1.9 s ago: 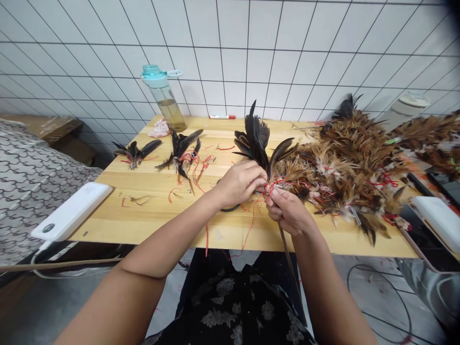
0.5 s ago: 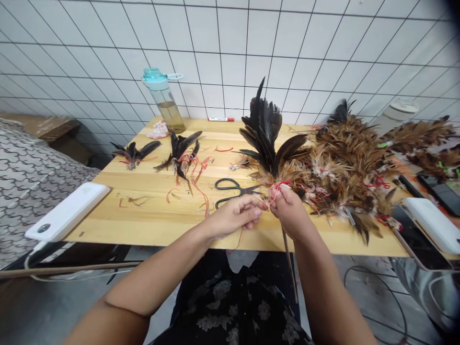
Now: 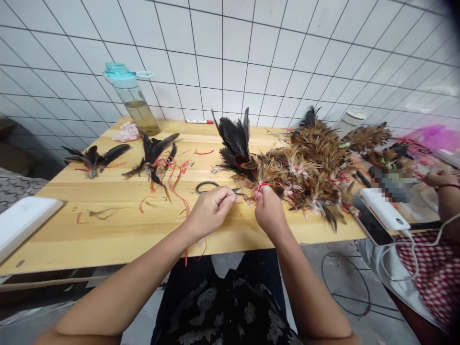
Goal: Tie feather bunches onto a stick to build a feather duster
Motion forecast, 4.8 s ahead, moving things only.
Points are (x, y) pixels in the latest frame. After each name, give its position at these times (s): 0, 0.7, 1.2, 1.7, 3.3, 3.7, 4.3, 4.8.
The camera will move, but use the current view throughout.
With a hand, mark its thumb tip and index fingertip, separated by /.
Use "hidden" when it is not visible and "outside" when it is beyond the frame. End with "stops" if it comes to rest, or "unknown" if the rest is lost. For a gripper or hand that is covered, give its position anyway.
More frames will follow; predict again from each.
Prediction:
stick with black feathers (feather duster): (252, 172) (261, 175) (268, 175) (261, 179) (235, 198) (239, 183) (238, 181) (232, 177)
red tying string: (241, 196) (209, 201) (175, 200) (189, 230) (215, 216) (214, 205) (212, 183) (232, 196)
left hand: (233, 197)/(232, 207) (215, 176)/(215, 177) (183, 152)/(181, 141) (218, 172)/(225, 167) (238, 179)/(235, 179) unknown
right hand: (258, 193)/(253, 197) (266, 192)/(266, 201) (276, 193)/(280, 202) (270, 196)/(273, 204) (254, 214)/(259, 227) (254, 203)/(257, 214) (249, 199)/(247, 207) (248, 204)/(244, 206)

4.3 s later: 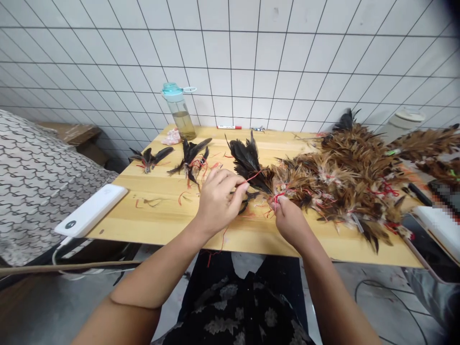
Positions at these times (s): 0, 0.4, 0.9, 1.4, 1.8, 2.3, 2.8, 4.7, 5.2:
stick with black feathers (feather duster): (264, 184) (259, 180) (263, 187) (275, 177) (286, 166) (309, 156) (292, 154) (277, 172) (267, 180)
red tying string: (243, 184) (261, 198) (269, 204) (264, 214) (263, 203) (220, 187) (259, 213) (242, 223) (241, 223)
left hand: (246, 184)/(247, 187) (261, 183)/(263, 183) (264, 213)/(271, 205) (254, 233)/(250, 197) (253, 220)/(254, 217) (175, 201)/(176, 205) (231, 186)/(241, 169) (235, 171)/(233, 186) unknown

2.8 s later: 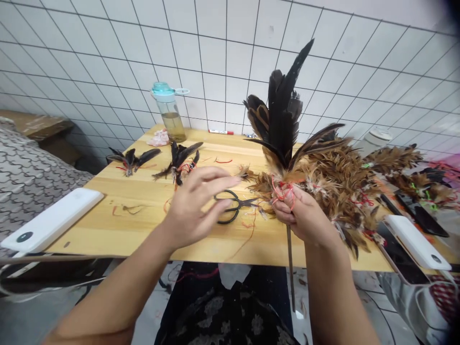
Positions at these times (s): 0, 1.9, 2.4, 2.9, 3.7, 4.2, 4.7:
stick with black feathers (feather duster): (286, 168) (272, 186) (263, 194) (263, 200) (281, 179) (279, 177) (266, 195)
red tying string: (253, 225) (234, 234) (233, 234) (232, 234) (236, 239) (240, 221) (253, 208)
left hand: (225, 198)/(236, 181) (228, 180)/(225, 196) unknown
right hand: (279, 188)/(285, 199) (279, 218)/(279, 231) (271, 235)/(271, 248) (272, 229)/(275, 247) (284, 202)/(282, 218) (285, 200)/(280, 215) (272, 218)/(272, 235)

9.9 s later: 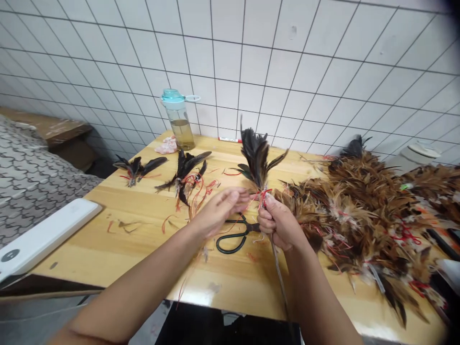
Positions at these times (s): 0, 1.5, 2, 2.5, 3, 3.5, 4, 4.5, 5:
stick with black feathers (feather duster): (262, 184) (278, 180) (270, 185) (262, 188) (258, 190) (255, 191) (253, 193) stops
red tying string: (241, 198) (233, 195) (215, 288) (227, 262) (227, 264) (226, 265) (228, 265) (228, 266) (229, 260)
small brown feather bunch: (255, 189) (255, 189) (253, 187) (249, 190) (250, 192) (246, 193) (243, 195) stops
left hand: (239, 192)/(246, 193) (235, 191)/(236, 191) (239, 190)/(238, 191) (259, 201)/(250, 205) (259, 204)/(252, 206) (257, 201)/(251, 206) (258, 205)/(253, 210) (258, 204)/(253, 214) (255, 208)/(255, 212)
right hand: (266, 197)/(258, 201) (276, 195)/(270, 198) (270, 194)/(267, 202) (262, 197)/(266, 209) (252, 202)/(261, 213) (254, 203)/(259, 215) (252, 206)/(258, 219) (252, 207)/(251, 223) (251, 208)/(255, 222)

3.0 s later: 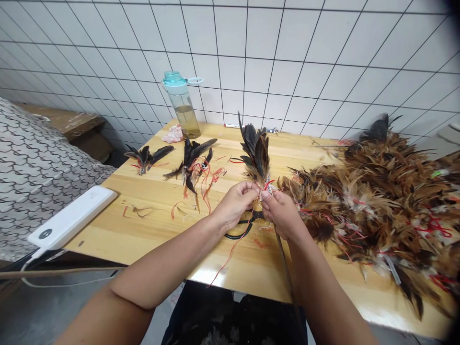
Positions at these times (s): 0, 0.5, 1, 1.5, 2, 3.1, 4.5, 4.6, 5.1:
stick with black feathers (feather duster): (264, 176) (261, 177) (258, 180) (258, 180) (256, 181) (276, 189) (280, 178) (304, 174) hidden
red tying string: (232, 249) (231, 250) (233, 250) (232, 251) (235, 246) (210, 255) (288, 220) (289, 234) (215, 295)
small brown feather bunch: (255, 178) (251, 180) (247, 182) (248, 183) (245, 185) hidden hidden hidden hidden
left hand: (265, 191)/(258, 193) (263, 189)/(257, 193) (264, 192)/(258, 197) (264, 191)/(259, 201) (261, 195)/(261, 200) (266, 211)/(264, 214) (284, 244)/(282, 250) (277, 252)/(278, 253) (265, 238)/(262, 247)
right hand: (258, 189)/(267, 200) (259, 190)/(265, 202) (257, 193)/(264, 206) (257, 194)/(256, 210) (256, 195)/(261, 209) (290, 207)/(289, 208) (300, 212)/(291, 215) (308, 204)/(303, 206) unknown

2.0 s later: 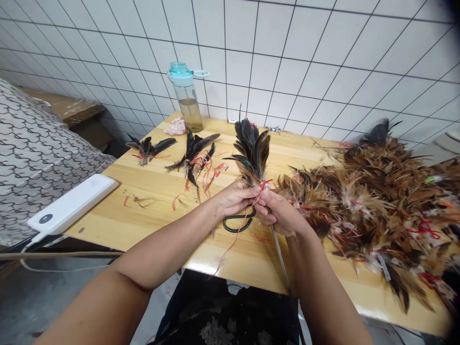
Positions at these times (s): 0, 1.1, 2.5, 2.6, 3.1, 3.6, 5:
stick with black feathers (feather duster): (259, 176) (277, 185) (285, 174) (307, 171) hidden hidden (267, 202)
red tying string: (236, 238) (212, 245) (290, 215) (291, 227) (218, 281) (233, 256) (228, 259)
left hand: (264, 190)/(263, 195) (267, 205)/(265, 209) (285, 237)/(282, 243) (279, 243)/(279, 245) (269, 228)/(264, 238) (260, 198)/(253, 208) (275, 227)/(271, 221)
right hand: (259, 189)/(263, 204) (290, 204)/(289, 205) (302, 207)/(293, 209) (310, 200)/(304, 203) unknown

